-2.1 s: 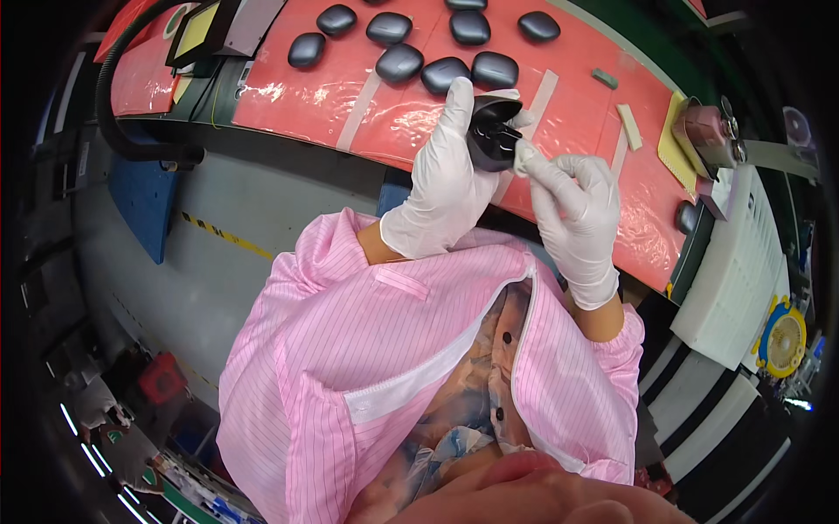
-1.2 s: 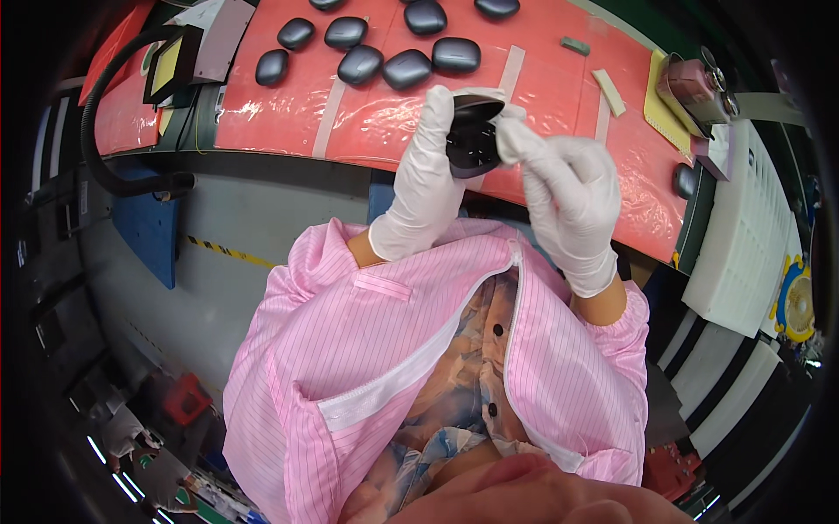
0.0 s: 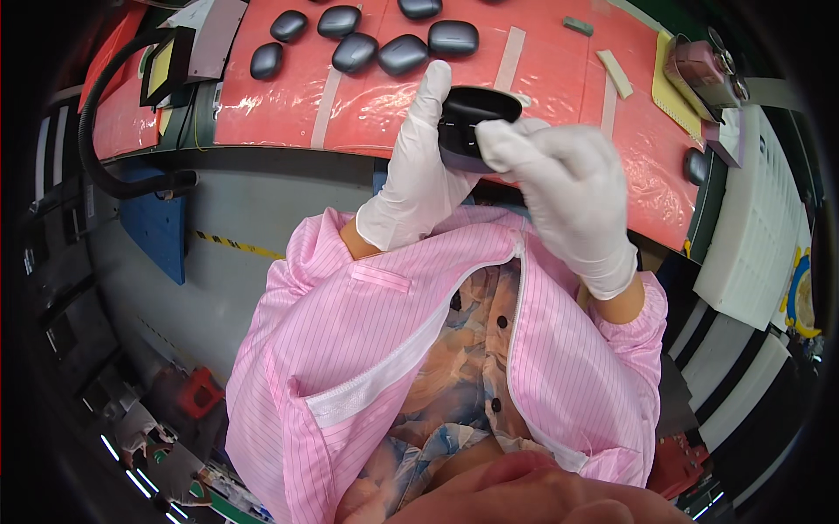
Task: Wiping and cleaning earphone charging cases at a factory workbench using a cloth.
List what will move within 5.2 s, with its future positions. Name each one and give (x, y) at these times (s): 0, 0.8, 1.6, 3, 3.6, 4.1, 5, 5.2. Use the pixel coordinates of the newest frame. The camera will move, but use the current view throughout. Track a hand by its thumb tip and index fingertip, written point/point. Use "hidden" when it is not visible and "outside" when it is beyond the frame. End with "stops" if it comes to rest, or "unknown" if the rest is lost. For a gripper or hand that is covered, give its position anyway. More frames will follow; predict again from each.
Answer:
dark gray earphone charging case: (475, 128) (487, 122) (520, 130) (532, 138) (546, 156) (674, 151) (680, 165) (679, 161)
white wiping cloth: (494, 141) (570, 108) (607, 122) stops
left hand: (419, 62)/(508, 99) (444, 63)/(516, 107) (511, 115)/(557, 122) (525, 166)/(519, 114) (560, 198)/(549, 92) (543, 108)/(543, 77) outside outside
right hand: (517, 165)/(498, 148) (584, 126)/(574, 111) (540, 169)/(549, 93) (547, 157)/(548, 118) (549, 170)/(566, 135) (675, 146)/(693, 131) (677, 168)/(700, 150) (678, 168)/(700, 149)

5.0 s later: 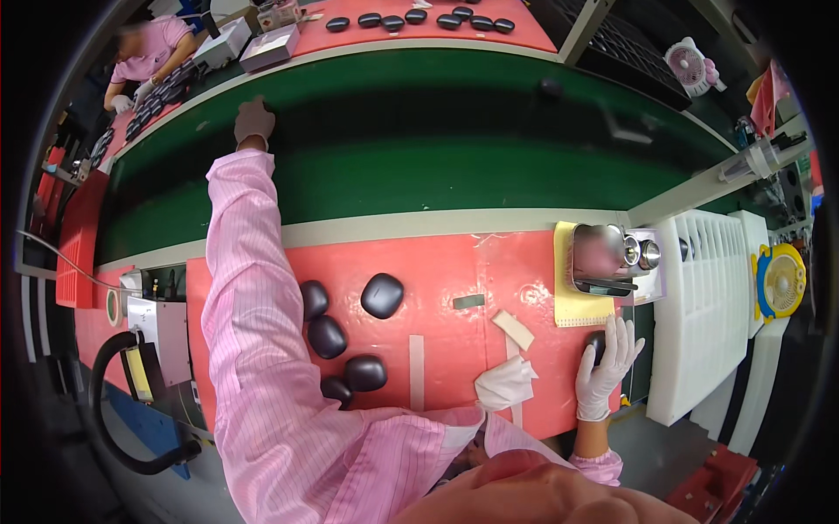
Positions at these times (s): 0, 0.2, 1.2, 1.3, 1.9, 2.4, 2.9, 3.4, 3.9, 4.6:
dark gray earphone charging case: hidden (288, 102) (522, 318) (531, 321) (572, 311) (481, 428) (476, 439) (490, 449) (340, 495) (253, 446)
dark gray earphone charging case: (549, 89) (549, 89) (549, 89) (539, 117) (473, 267) (409, 350) stops
white wiping cloth: (506, 384) (506, 384) (506, 384) (506, 384) (506, 384) (506, 384) (506, 384) (506, 384) (494, 367) (562, 346)
left hand: (275, 108)/(260, 93) (289, 93)/(307, 90) (518, 144)/(514, 104) (524, 105)/(526, 68) (470, 282)/(491, 239) (463, 442)/(468, 387) (473, 452)/(463, 422) (485, 466)/(472, 444) (323, 497)/(366, 471) (233, 437)/(253, 429)
right hand: (595, 348)/(614, 320) (596, 346)/(613, 319) (524, 331)/(525, 294) (525, 335)/(535, 297) (574, 323)/(577, 280) (483, 439)/(497, 401) (514, 433)/(490, 421) (519, 432)/(496, 423) (494, 374)/(490, 365) (557, 355)/(551, 346)

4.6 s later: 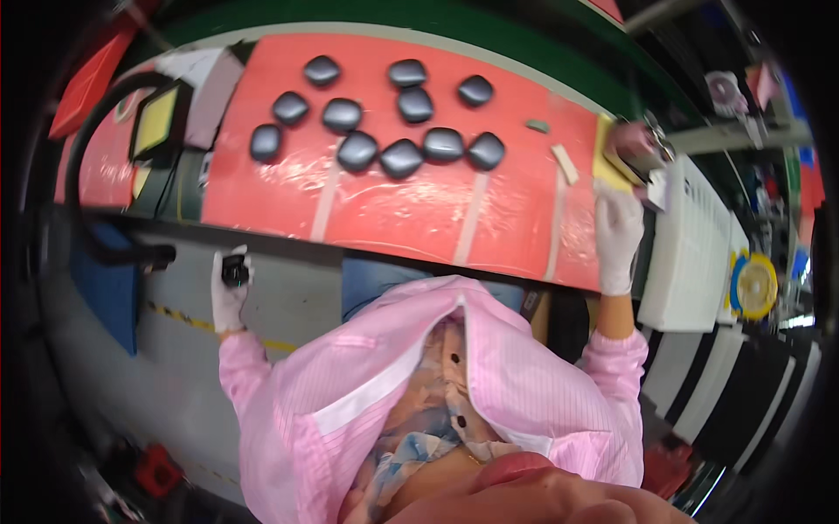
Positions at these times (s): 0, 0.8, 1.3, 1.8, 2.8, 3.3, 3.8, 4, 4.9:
dark gray earphone charging case: (235, 271) (483, 197) (471, 207) (459, 232) (466, 235) stops
white wiping cloth: (608, 190) (520, 203) (537, 229) (546, 228) stops
beige eraser-like strip: (565, 162) (565, 162) (565, 162) (486, 236) (480, 246) (490, 248) (489, 252) (482, 250) (471, 255)
left hand: (216, 255)/(241, 252) (457, 141)/(506, 165) (450, 157)/(502, 189) (440, 192)/(476, 217) (455, 194)/(478, 223) (455, 194)/(481, 225) (459, 197)/(480, 230) (454, 195)/(475, 225) (462, 197)/(481, 232)
right hand: (602, 197)/(601, 185) (531, 220)/(517, 202) (554, 213)/(559, 192) (500, 235)/(495, 221) (483, 257)/(478, 247) (499, 246)/(500, 235) (489, 254)/(485, 249) (484, 255)/(482, 248) (484, 253)/(477, 247)

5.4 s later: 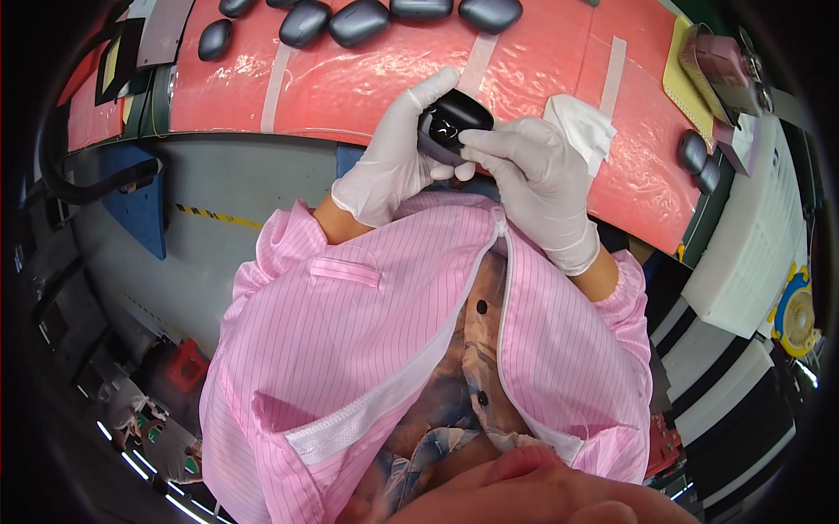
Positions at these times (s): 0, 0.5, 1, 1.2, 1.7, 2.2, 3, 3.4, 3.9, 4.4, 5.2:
dark gray earphone charging case: (454, 127) (448, 126) (447, 127) (444, 122) (394, 139) (174, 149) (316, 150) (355, 155) (345, 165) (359, 135) (361, 147)
white wiping cloth: (581, 130) (581, 130) (581, 130) (581, 130) (581, 130) (565, 123) (330, 154) (388, 153) (393, 168) (420, 151) (462, 125)
beige eraser-like strip: (469, 151) (450, 151) (478, 141) (444, 146) (635, 87) (646, 91) stops
left hand: (447, 68)/(477, 121) (446, 68)/(472, 118) (447, 68)/(464, 121) (437, 65)/(459, 112) (354, 80)/(437, 125) (169, 158)/(177, 136) (267, 101)/(341, 98) (282, 95)/(409, 100) (281, 171)/(399, 96) (305, 132)/(391, 81) (273, 136)/(404, 79)
right hand: (483, 155)/(465, 138) (472, 156)/(456, 139) (490, 143)/(481, 125) (470, 147)/(462, 131) (610, 105)/(620, 84) (573, 129)/(567, 105) (393, 154)/(341, 138) (449, 154)/(419, 128) (450, 163)/(410, 150) (376, 191)/(358, 174) (494, 148)/(469, 121)

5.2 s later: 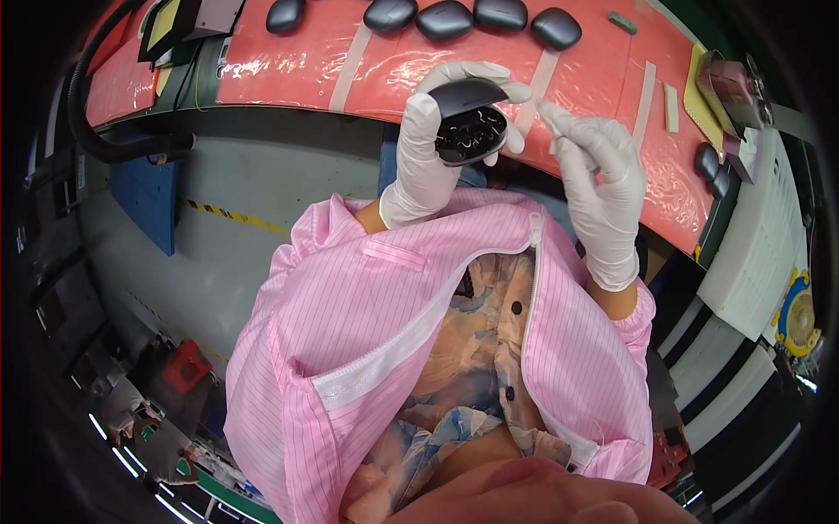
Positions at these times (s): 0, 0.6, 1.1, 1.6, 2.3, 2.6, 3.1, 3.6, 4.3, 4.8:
dark gray earphone charging case: (468, 123) (487, 92) (476, 95) (467, 98) (480, 90) (478, 110) (477, 108) (485, 97) (497, 97) (503, 110)
white wiping cloth: (548, 118) (756, 89) (524, 88) (502, 148) (488, 119) (562, 120) (517, 106) (482, 136) (560, 127) (584, 100)
left hand: (405, 91)/(495, 75) (443, 56)/(509, 38) (432, 71)/(497, 44) (419, 74)/(500, 55) (427, 78)/(499, 52) (433, 101)/(508, 60) (413, 84)/(507, 62) (459, 96)/(510, 52) (439, 51)/(515, 68) (462, 56)/(533, 91)
right hand: (563, 143)/(549, 117) (752, 86)/(752, 75) (542, 112)/(516, 84) (517, 174)/(494, 150) (505, 142)/(488, 122) (545, 147)/(536, 129) (529, 127)/(518, 101) (497, 149)/(486, 132) (573, 140)/(562, 121) (581, 125)/(578, 101)

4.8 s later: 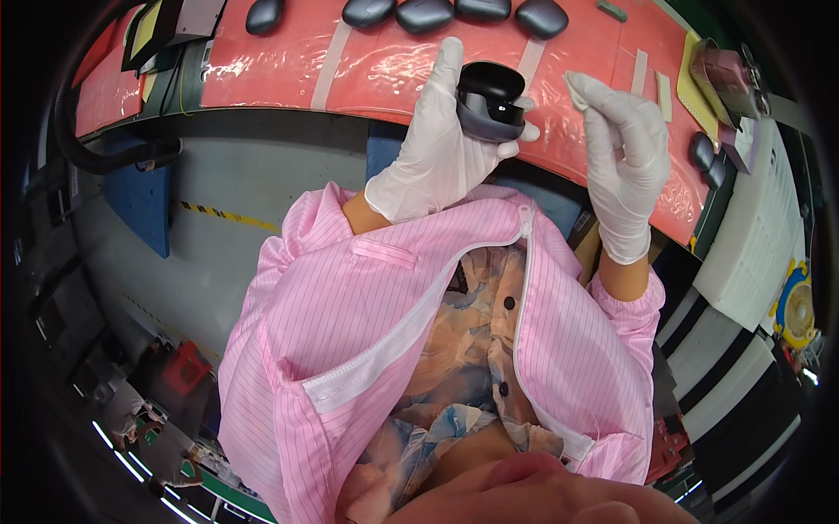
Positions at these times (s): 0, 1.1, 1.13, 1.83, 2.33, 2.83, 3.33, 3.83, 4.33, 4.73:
dark gray earphone charging case: (490, 102) (491, 113) (489, 115) (517, 133) (513, 135) (521, 129) (538, 121) (693, 125) (687, 117) (724, 130)
dark gray earphone charging case: outside outside outside outside outside outside outside outside outside (605, 60)
white wiping cloth: (575, 90) (599, 104) stops
left hand: (447, 48)/(522, 82) (459, 60)/(530, 93) (455, 64)/(536, 96) (495, 109)/(558, 103) (492, 123)/(548, 122) (493, 77)/(552, 122) (537, 158)/(544, 56) (555, 134)/(563, 90) outside (599, 92)/(590, 48)
right hand: (572, 116)/(569, 91) (596, 118)/(594, 83) (593, 123)/(595, 87) (554, 179)/(587, 95) (524, 176)/(527, 99) (528, 166)/(542, 96) (567, 148)/(604, 95) (686, 128)/(704, 125) (684, 116)/(705, 109) (640, 73)/(625, 37)

